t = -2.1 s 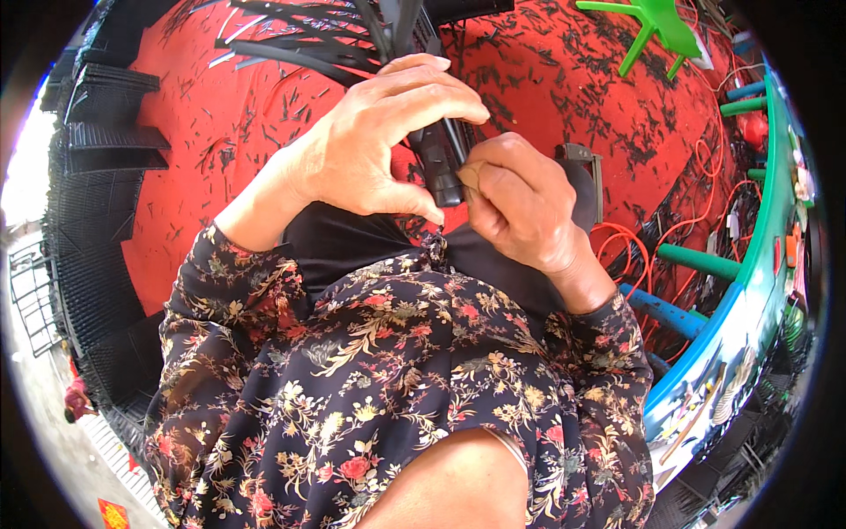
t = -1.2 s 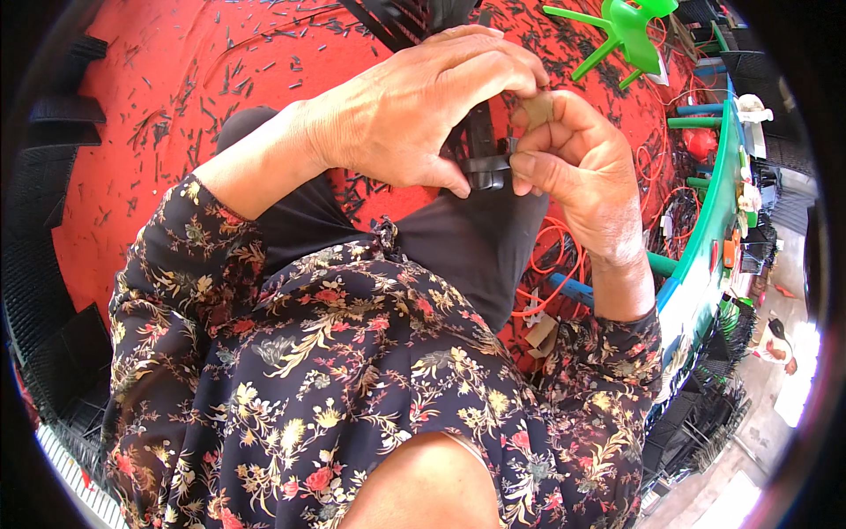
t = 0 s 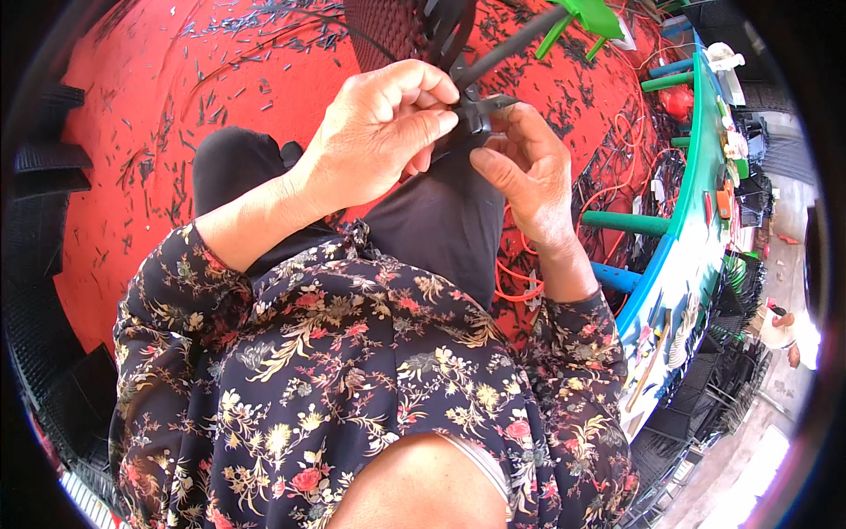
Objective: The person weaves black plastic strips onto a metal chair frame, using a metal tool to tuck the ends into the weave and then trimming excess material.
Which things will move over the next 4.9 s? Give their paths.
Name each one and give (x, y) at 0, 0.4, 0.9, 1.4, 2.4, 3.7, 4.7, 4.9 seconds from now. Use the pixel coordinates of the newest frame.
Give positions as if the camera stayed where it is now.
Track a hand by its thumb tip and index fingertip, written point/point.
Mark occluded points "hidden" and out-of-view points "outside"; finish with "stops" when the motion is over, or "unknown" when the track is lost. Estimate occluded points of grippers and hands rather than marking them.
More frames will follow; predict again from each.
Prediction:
metal chair frame woven with black plastic strips: (416, 40) (401, 50) (397, 58) (409, 70) (381, 104) (415, 80) (395, 84) (391, 84)
left hand: (445, 122)/(454, 104) (419, 129)/(433, 113) (423, 124)/(432, 108) (449, 137)/(432, 160) (386, 250)/(367, 257) (443, 157)/(424, 168) (453, 155)/(441, 170) (451, 148)/(439, 163)
right hand: (475, 152)/(482, 108) (469, 101)/(472, 97) (439, 143)/(467, 96) (430, 160)/(463, 103) (373, 201)/(383, 154) (441, 214)/(446, 198) (451, 207)/(451, 196) (464, 197)/(465, 191)

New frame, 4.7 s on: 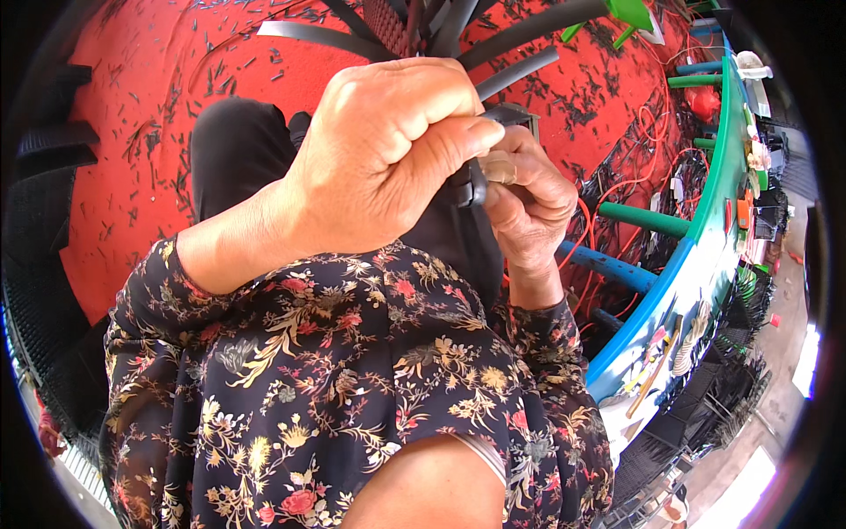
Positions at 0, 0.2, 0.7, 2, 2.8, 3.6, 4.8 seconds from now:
metal chair frame woven with black plastic strips: (412, 37) (408, 37) (387, 44) (450, 31) (420, 39) (384, 59) (459, 61)
left hand: (483, 121)/(466, 139) (480, 112)/(464, 131) (499, 111)/(476, 120) (498, 103)/(485, 128) (507, 114)/(494, 136) (538, 107)/(527, 118) (614, 146)/(600, 152)
right hand: (474, 186)/(474, 173) (489, 175)/(492, 167) (487, 197)/(487, 162) (509, 159)/(511, 149) (505, 188)/(510, 170) (523, 198)/(512, 171) (622, 223)/(624, 205)

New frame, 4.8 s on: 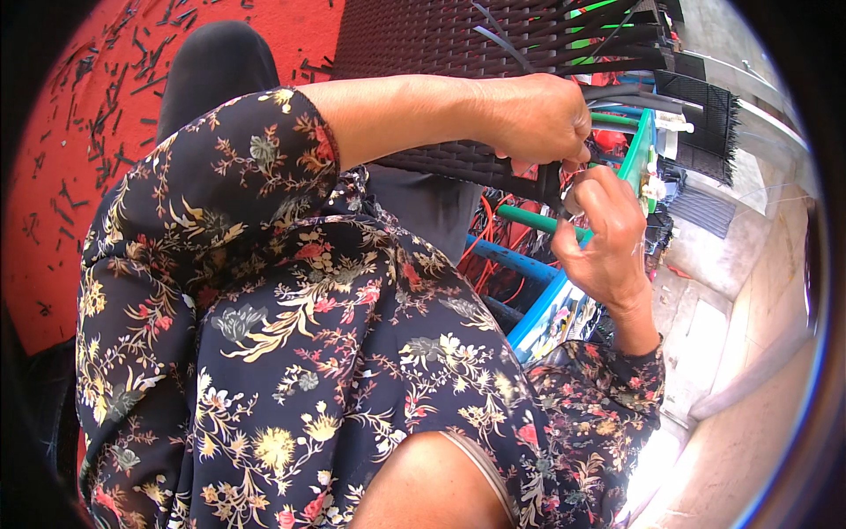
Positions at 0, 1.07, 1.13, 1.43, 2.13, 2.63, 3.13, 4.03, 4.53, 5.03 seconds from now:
metal chair frame woven with black plastic strips: (463, 56) (477, 28) (481, 28) (464, 23) (424, 28) (452, 39) (460, 44) (500, 4) (410, 18) (382, 30)
left hand: (580, 159)/(561, 161) (538, 129)/(513, 128) (536, 127)/(510, 129) (525, 116)/(503, 127) (523, 126)/(500, 122) (451, 164)/(439, 163) (433, 131)/(390, 148) (447, 2)/(418, 25) outside outside
right hand: (572, 219)/(581, 205) (497, 189)/(522, 179) (484, 191)/(508, 177) (491, 175)/(496, 178) (491, 173)/(503, 190) (544, 179)/(514, 178) (453, 131)/(465, 145) (449, 61)/(432, 79) outside outside

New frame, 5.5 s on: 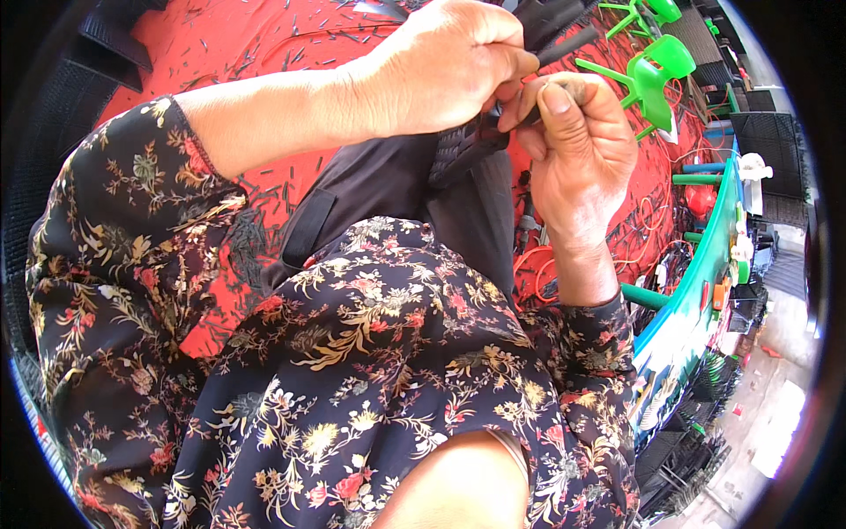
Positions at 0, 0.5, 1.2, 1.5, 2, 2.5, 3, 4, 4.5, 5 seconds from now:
metal chair frame woven with black plastic strips: (482, 130) (515, 77) (524, 22) (525, 23) (491, 18) (512, 41) (534, 56) (552, 58) (508, 40) (359, 26)
left hand: (525, 62)/(495, 84) (552, 86)/(522, 101) (528, 115)/(505, 127) (523, 112)/(490, 113) (490, 192)/(505, 178) (526, 202)/(517, 185) (563, 202)/(543, 186) (578, 170)/(544, 132) (570, 133)/(531, 108) (452, 79)/(411, 73)
right hand: (551, 81)/(543, 98) (564, 116)/(547, 119) (528, 111)/(545, 120) (522, 142)/(543, 130) (396, 154)/(414, 140) (491, 203)/(524, 167) (507, 176)/(530, 168) (577, 209)/(579, 206) (562, 166)/(561, 183) (457, 115)/(469, 130)

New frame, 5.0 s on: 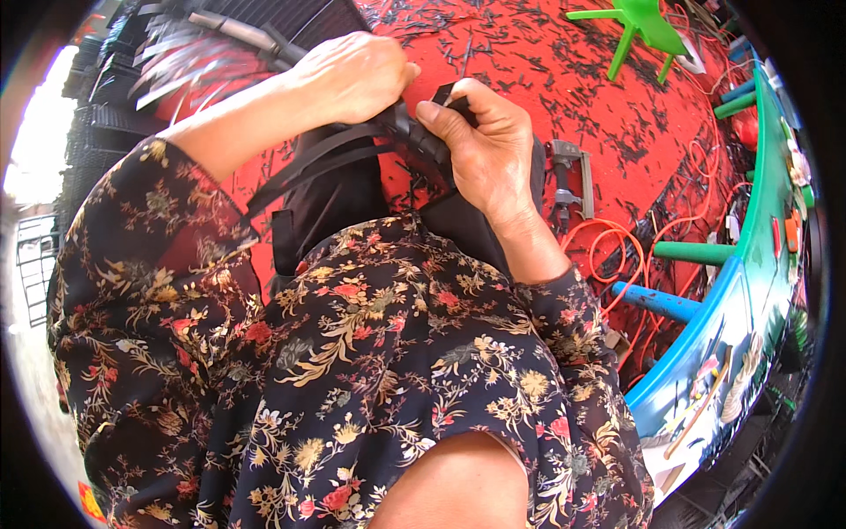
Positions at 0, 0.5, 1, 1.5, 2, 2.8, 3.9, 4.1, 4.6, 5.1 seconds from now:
metal chair frame woven with black plastic strips: (297, 63) (301, 127) (335, 137) (327, 162) (351, 155) (360, 171) (428, 134) (436, 132) (413, 150) (411, 158)
left hand: (414, 72)/(376, 80) (428, 71)/(439, 54) (453, 141)/(464, 130) (490, 171)/(502, 159) (493, 180)/(501, 176) (505, 143)/(485, 137) (515, 70)/(490, 77) (525, 79)/(497, 88) (521, 96)/(495, 101) (533, 101)/(501, 103)
right hand: (418, 108)/(437, 118) (458, 95)/(475, 100) (481, 125)/(504, 124) (524, 176)/(534, 170) (561, 206)/(555, 216) (532, 204)/(534, 204) (555, 108)/(548, 102) (550, 100)/(542, 93) (554, 131)/(547, 135) (567, 141)/(563, 146)

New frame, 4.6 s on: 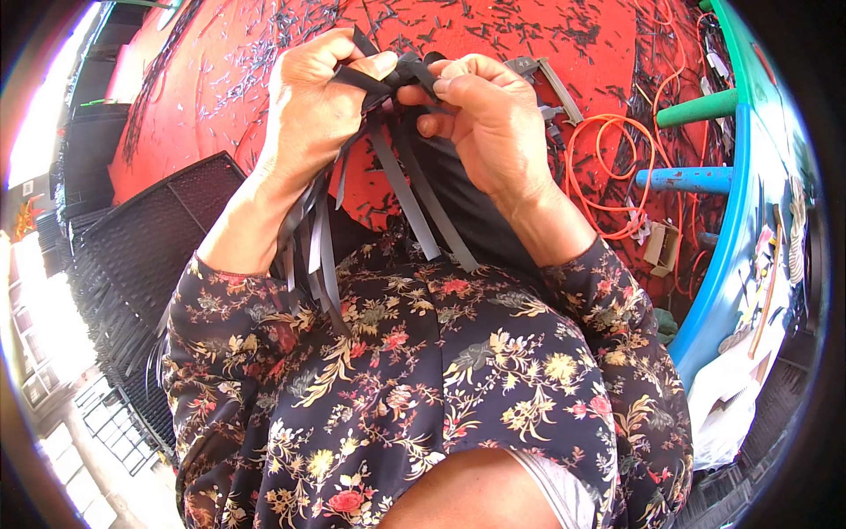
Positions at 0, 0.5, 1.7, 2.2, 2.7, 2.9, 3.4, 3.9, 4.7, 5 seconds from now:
metal chair frame woven with black plastic strips: (317, 179) (320, 186) (330, 200) (335, 205) (335, 198) (337, 204) (338, 215) (332, 216) (334, 178) (320, 176)
left hand: (391, 60)/(370, 81) (404, 56)/(376, 79) (411, 68)/(384, 88) (414, 59)/(391, 83) (409, 64)/(385, 84) (414, 69)/(387, 93) (418, 79)/(391, 98) (414, 75)/(400, 82) (408, 89)/(413, 84) (385, 86)/(393, 78)
right hand: (443, 71)/(438, 81) (464, 73)/(462, 81) (406, 50)/(413, 63) (394, 10)/(394, 15) (396, 47)/(391, 46) (390, 48)/(385, 47) (399, 60)/(399, 60) (416, 89)/(415, 71) (461, 122)/(464, 125) (434, 125)/(438, 132)

